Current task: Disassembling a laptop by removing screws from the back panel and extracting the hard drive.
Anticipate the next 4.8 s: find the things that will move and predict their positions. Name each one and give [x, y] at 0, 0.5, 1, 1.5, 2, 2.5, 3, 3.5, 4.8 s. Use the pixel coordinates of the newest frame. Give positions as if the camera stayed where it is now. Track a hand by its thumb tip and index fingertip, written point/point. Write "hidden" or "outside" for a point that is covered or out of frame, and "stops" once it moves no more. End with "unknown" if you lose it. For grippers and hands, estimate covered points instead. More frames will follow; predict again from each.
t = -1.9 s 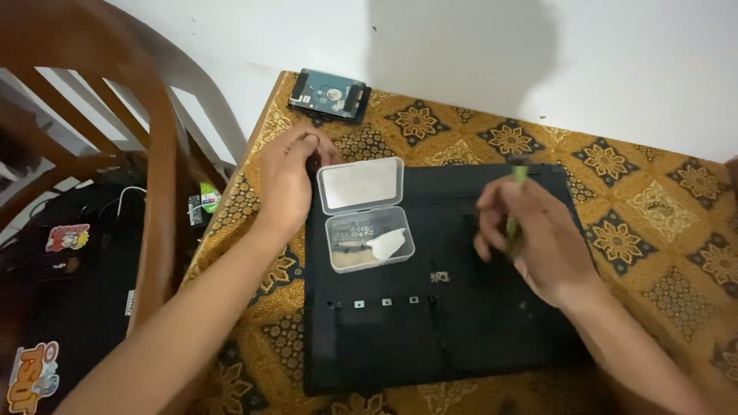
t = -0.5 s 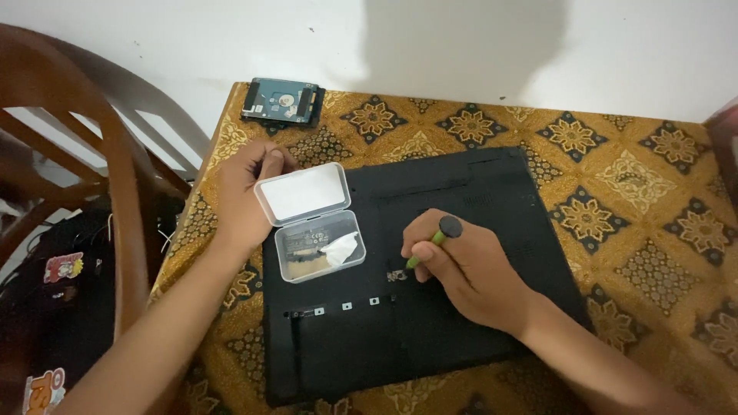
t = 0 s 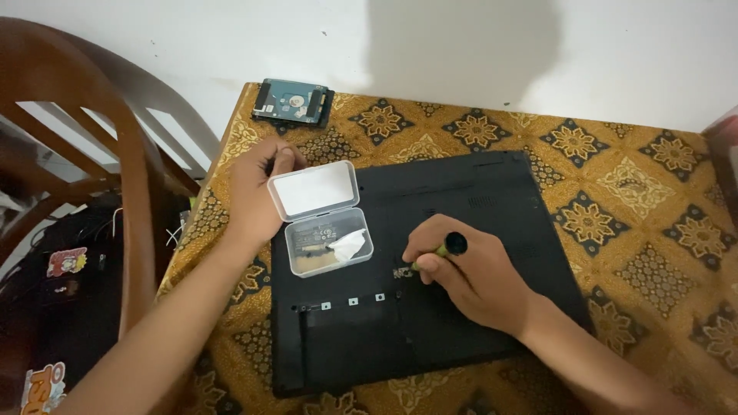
green precision screwdriver with black cap: [438, 254] [434, 252] [428, 242] [420, 256] [426, 251] [424, 258] [421, 248] [426, 234] [413, 254]
right hand: [420, 250]/[401, 258] [414, 264]/[422, 202] [412, 264]/[421, 206] [400, 264]/[409, 222] [417, 274]/[430, 216] [406, 274]/[409, 241] [408, 268]/[397, 223] [420, 254]/[414, 194] [407, 276]/[410, 219]

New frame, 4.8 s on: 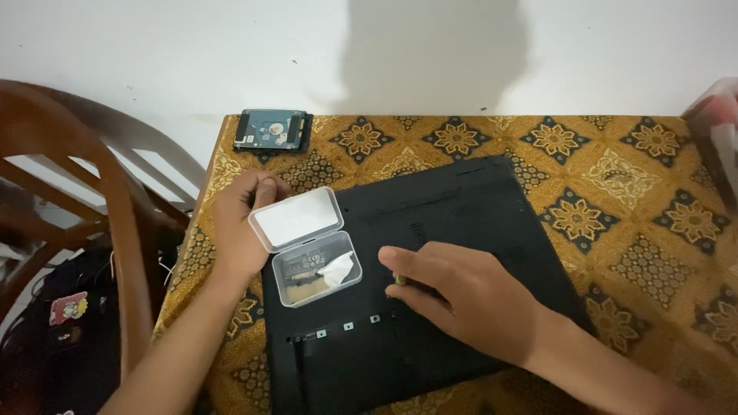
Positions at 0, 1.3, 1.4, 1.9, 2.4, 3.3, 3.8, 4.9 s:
right hand: [398, 297]/[390, 244] [395, 297]/[420, 253] [395, 293]/[419, 253] [406, 298]/[413, 259] [400, 300]/[416, 265] [411, 295]/[400, 255] [409, 293]/[411, 251] [401, 293]/[409, 271]

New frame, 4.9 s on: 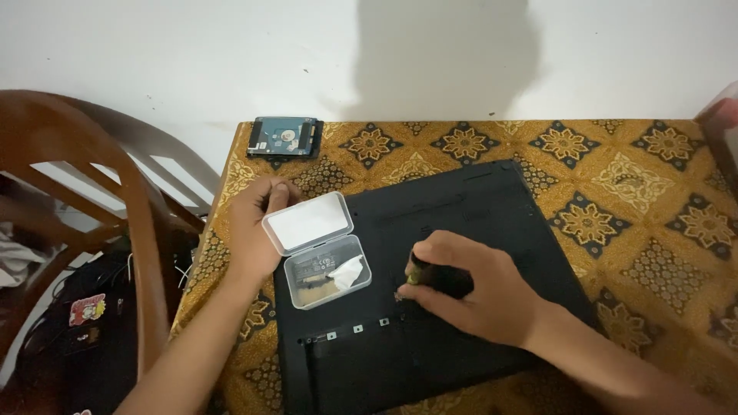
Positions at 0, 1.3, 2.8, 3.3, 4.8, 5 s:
green precision screwdriver with black cap: [415, 271] [416, 270] [403, 284] [411, 274] [415, 273] [421, 266]
right hand: [409, 294]/[417, 272] [426, 282]/[418, 242] [416, 294]/[399, 260] [415, 292]/[407, 242] [423, 294]/[414, 233] [427, 287]/[420, 232]

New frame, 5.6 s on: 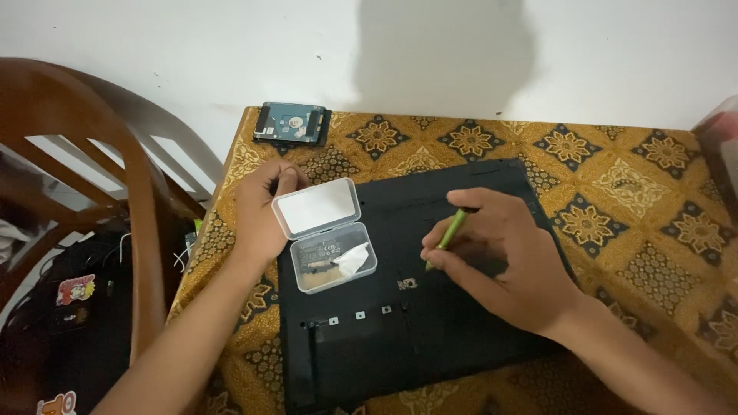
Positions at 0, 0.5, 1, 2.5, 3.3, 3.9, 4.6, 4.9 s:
green precision screwdriver with black cap: [449, 234] [432, 197] [365, 189] [599, 235] [554, 302] [560, 327] hidden hidden
right hand: [442, 259]/[454, 196] [428, 201]/[418, 185] [331, 229]/[342, 166] [599, 215]/[615, 178] [557, 312]/[542, 282] [534, 340]/[527, 314] [500, 336]/[563, 356] [510, 333]/[565, 344]

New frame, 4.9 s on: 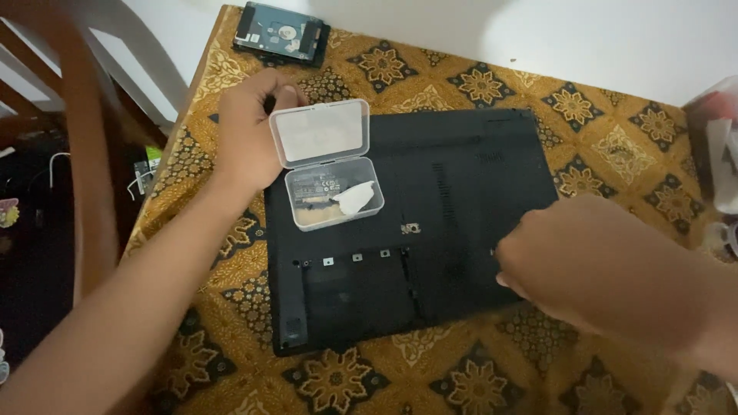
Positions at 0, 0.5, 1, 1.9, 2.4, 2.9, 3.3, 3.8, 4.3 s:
right hand: [512, 281]/[573, 293] [503, 285]/[528, 295] [506, 344]/[501, 292] [502, 283]/[500, 268] [492, 290]/[504, 266] [504, 311]/[486, 275] [539, 282]/[501, 271] [535, 291]/[498, 270] [521, 273]/[515, 266]

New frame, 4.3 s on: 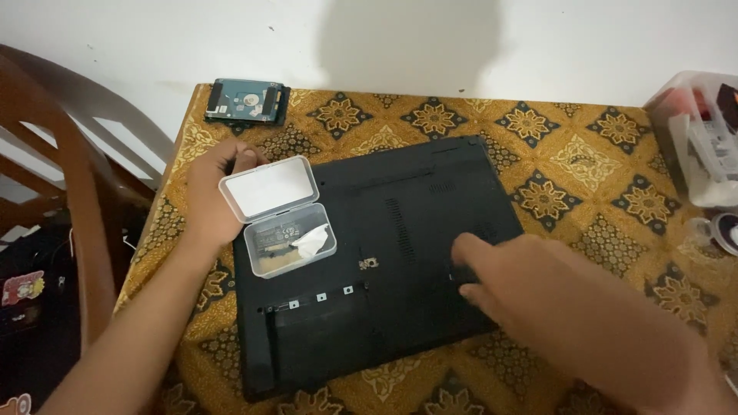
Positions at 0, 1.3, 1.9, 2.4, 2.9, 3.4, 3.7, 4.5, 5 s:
green precision screwdriver with black cap: hidden [513, 288] [627, 191] [594, 191] [440, 210] [421, 209] [541, 189] [509, 264] [504, 298]
right hand: [464, 303]/[462, 296] [505, 298]/[462, 279] [618, 191]/[635, 170] [595, 209]/[611, 156] [499, 228]/[490, 202] [456, 200]/[433, 195] [513, 207]/[511, 222] [496, 285]/[546, 230] [520, 286]/[486, 291]

